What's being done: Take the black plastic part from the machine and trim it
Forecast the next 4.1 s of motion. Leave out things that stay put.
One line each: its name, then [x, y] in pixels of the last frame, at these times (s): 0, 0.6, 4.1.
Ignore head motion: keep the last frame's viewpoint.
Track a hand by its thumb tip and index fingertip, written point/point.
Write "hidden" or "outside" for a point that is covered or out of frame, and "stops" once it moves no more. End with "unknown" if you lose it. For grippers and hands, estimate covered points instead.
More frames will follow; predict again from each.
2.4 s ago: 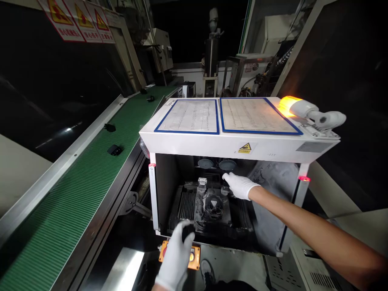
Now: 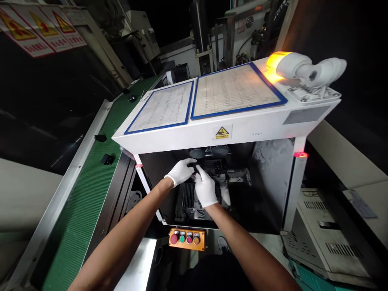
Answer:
right hand: [198, 176]/[196, 167] [211, 217]/[204, 210] outside

